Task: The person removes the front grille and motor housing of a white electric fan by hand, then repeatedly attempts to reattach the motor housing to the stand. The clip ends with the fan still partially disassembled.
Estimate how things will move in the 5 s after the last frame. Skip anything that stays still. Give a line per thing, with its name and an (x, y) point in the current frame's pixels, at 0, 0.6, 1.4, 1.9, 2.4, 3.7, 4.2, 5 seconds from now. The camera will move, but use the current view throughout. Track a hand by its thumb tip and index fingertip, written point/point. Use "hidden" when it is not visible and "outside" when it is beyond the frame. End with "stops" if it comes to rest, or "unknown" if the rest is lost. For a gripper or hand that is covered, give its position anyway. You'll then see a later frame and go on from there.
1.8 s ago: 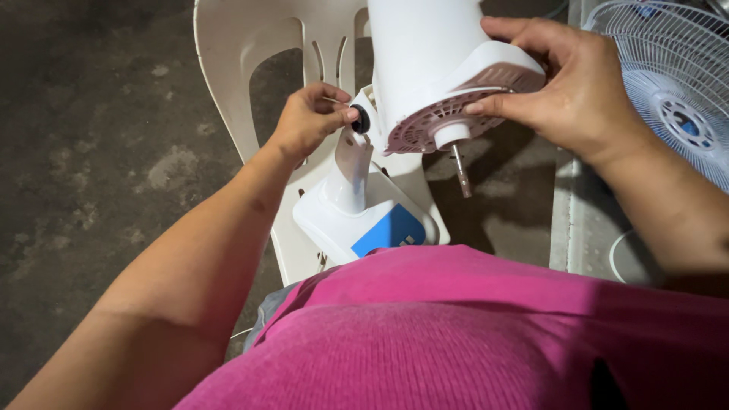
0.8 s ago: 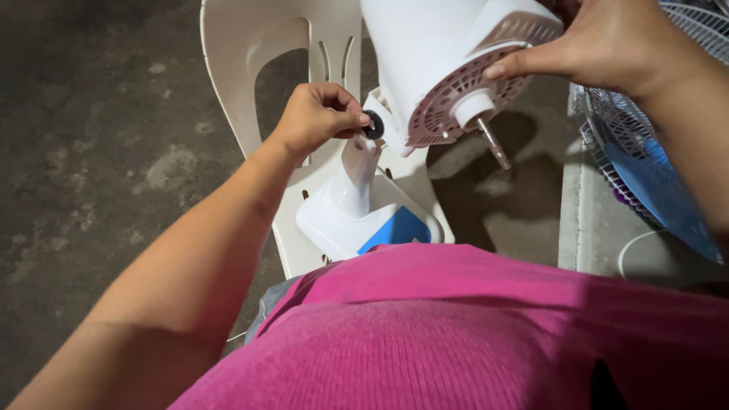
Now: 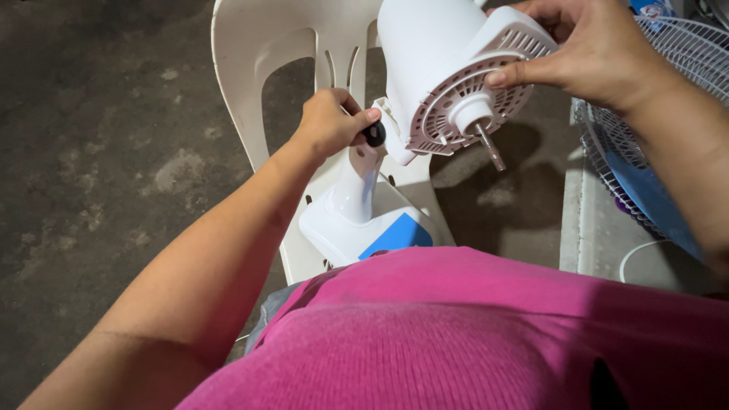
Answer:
white fan motor housing: (447, 68) (455, 66) (459, 67) (462, 70) (464, 70) (449, 93) (453, 102) (444, 109)
black round knob: (375, 132) (373, 123) (380, 122) (376, 122) (371, 122) (366, 134) (368, 141) (368, 153)
left hand: (376, 113)/(358, 122) (374, 120)/(360, 123) (375, 127)/(369, 113) (372, 130)/(370, 111) (365, 133)/(366, 107) (355, 140)/(352, 125) (364, 150)/(357, 140) (368, 157)/(354, 150)
right hand: (497, 80)/(497, 34) (499, 73)/(513, 30) (505, 76)/(531, 35) (507, 74)/(515, 33) (510, 73)/(512, 36) (490, 153)/(513, 130) (484, 177)/(509, 159) (490, 188)/(506, 171)

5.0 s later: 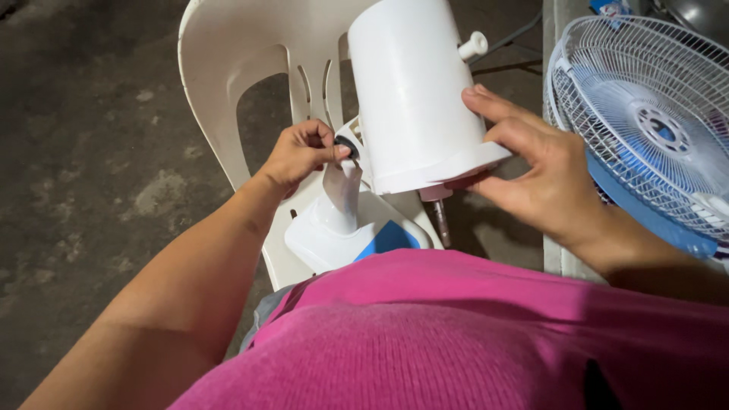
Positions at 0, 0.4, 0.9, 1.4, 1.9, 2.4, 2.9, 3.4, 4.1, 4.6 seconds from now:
white fan motor housing: (415, 98) (435, 110) (439, 102) (420, 96) (418, 89) (416, 85) (396, 80) (393, 57) (379, 52) (398, 58)
black round knob: (346, 147) (350, 140) (352, 136) (344, 138) (343, 135) (339, 135) (339, 139) (331, 125) stops
left hand: (346, 150)/(331, 144) (340, 143)/(336, 138) (342, 142)/(344, 131) (339, 140)/(337, 125) (336, 139)/(338, 125) (323, 124)/(328, 128) (323, 131)/(329, 132) (318, 125)/(326, 120) (319, 130)/(307, 112) (331, 125)/(312, 125)
right hand: (466, 175)/(481, 157) (463, 200)/(487, 184) (466, 187)/(468, 170) (468, 190)/(468, 172) (465, 184)/(471, 167) (452, 179)/(457, 154) (454, 171)/(470, 147) (461, 123)/(478, 91) (456, 107)/(464, 73) (474, 116)/(482, 86)

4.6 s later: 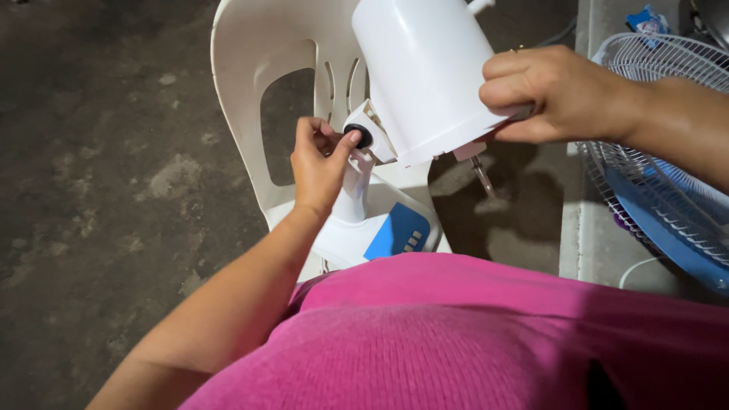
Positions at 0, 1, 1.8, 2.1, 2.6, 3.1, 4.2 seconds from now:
white fan motor housing: (431, 75) (412, 72) (384, 68) (384, 75) (406, 62) (427, 74) (422, 91)
black round knob: (358, 136) (348, 140) (347, 137) (351, 143) (357, 143) (366, 145) (385, 159)
left hand: (356, 133)/(337, 133) (342, 139)/(349, 142) (342, 136)/(351, 144) (347, 144)/(355, 151) (350, 144)/(358, 144) (363, 148)/(367, 147) (379, 163)/(386, 139)
right hand: (500, 138)/(512, 109) (489, 128)/(491, 100) (453, 106)/(450, 70) (473, 127)/(470, 93) (480, 79)/(492, 39) (503, 110)/(501, 74) (495, 158)/(489, 129)

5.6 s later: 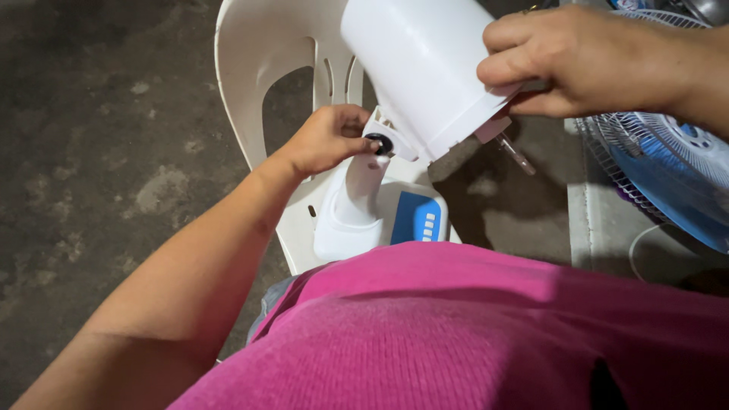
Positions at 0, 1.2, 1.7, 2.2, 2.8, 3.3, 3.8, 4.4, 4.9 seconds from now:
white fan motor housing: (427, 68) (443, 67) (457, 77) (469, 88) (479, 81) (458, 78) (438, 79) (454, 75) (464, 74)
black round knob: (378, 143) (368, 147) (377, 145) (381, 144) (384, 121) (367, 131) (361, 136) (373, 137) (394, 144)
left hand: (371, 148)/(374, 133) (367, 148)/(361, 129) (374, 146)/(368, 126) (377, 146)/(374, 121) (383, 121)/(386, 109) (367, 134)/(363, 111) (358, 133)/(352, 116) (367, 140)/(368, 115) (389, 149)/(383, 127)
right hand: (513, 115)/(513, 88) (501, 55)/(513, 3) (471, 91)/(466, 64) (471, 104)/(468, 64) (497, 36)/(478, 62) (466, 62)/(454, 43) (436, 82)/(433, 50) (447, 84)/(454, 39) (453, 79)/(459, 57)

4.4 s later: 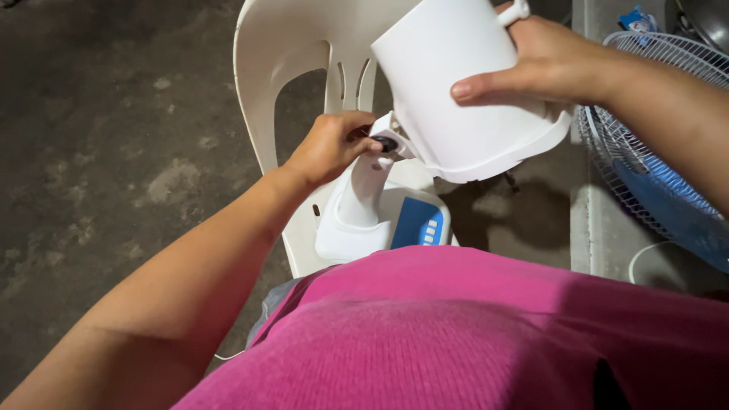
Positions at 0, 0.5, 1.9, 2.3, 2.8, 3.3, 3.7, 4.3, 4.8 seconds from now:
white fan motor housing: (467, 89) (477, 88) (461, 85) (466, 88) (466, 137) (491, 121) (478, 125) (453, 110) (451, 108)
black round knob: (384, 143) (403, 152) (394, 154) (388, 150) (375, 149) (317, 160) (342, 165) hidden hidden
left hand: (378, 145)/(380, 121) (398, 156)/(393, 135) (388, 161)/(379, 140) (384, 155)/(375, 132) (359, 159)/(371, 130) (311, 146)/(316, 148) (349, 119)/(370, 137) (381, 133)/(378, 145) (376, 143)/(387, 141)
right hand: (460, 96)/(470, 55) (466, 92)/(473, 73) (445, 87)/(454, 57) (456, 90)/(468, 75) (473, 179)/(486, 98) (510, 117)/(498, 108) (496, 127)/(480, 117) (447, 111)/(446, 95) (440, 100)/(448, 100)

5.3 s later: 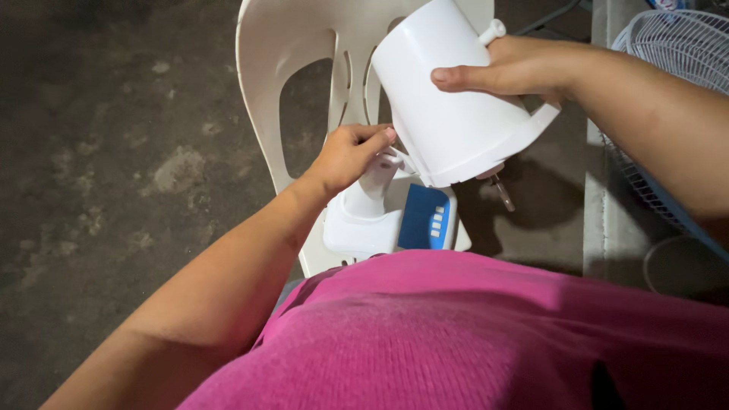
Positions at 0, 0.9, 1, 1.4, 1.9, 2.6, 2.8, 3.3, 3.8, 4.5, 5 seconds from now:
white fan motor housing: (453, 98) (437, 93) (428, 90) (398, 75) (410, 92) (401, 68) (419, 67) (433, 62) (433, 59) (425, 60) (412, 68)
black round knob: hidden hidden hidden (355, 149) (350, 152) (343, 156) (334, 141) (336, 155) (359, 131) (363, 122) (372, 136)
white fan stand with blue panel: (383, 210) (387, 215) (385, 215) (393, 212) (393, 207) (391, 224) stops
left hand: (392, 132)/(395, 134) (375, 125)/(371, 134) (372, 123)/(369, 137) (364, 126)/(375, 138) (366, 136)/(372, 133) (348, 142)/(355, 137) (355, 153)/(351, 129) (348, 139)/(350, 115) (361, 130)/(351, 123) (369, 130)/(351, 128) (376, 141)/(361, 123)
right hand: (437, 82)/(464, 88) (457, 129)/(491, 115) (447, 135)/(467, 112) (440, 104)/(482, 32) (478, 135)/(465, 38) (447, 111)/(490, 28) (455, 100)/(493, 33) (463, 60)/(489, 13) (467, 49)/(465, 19) (465, 45)/(460, 26) (463, 57)/(462, 44)

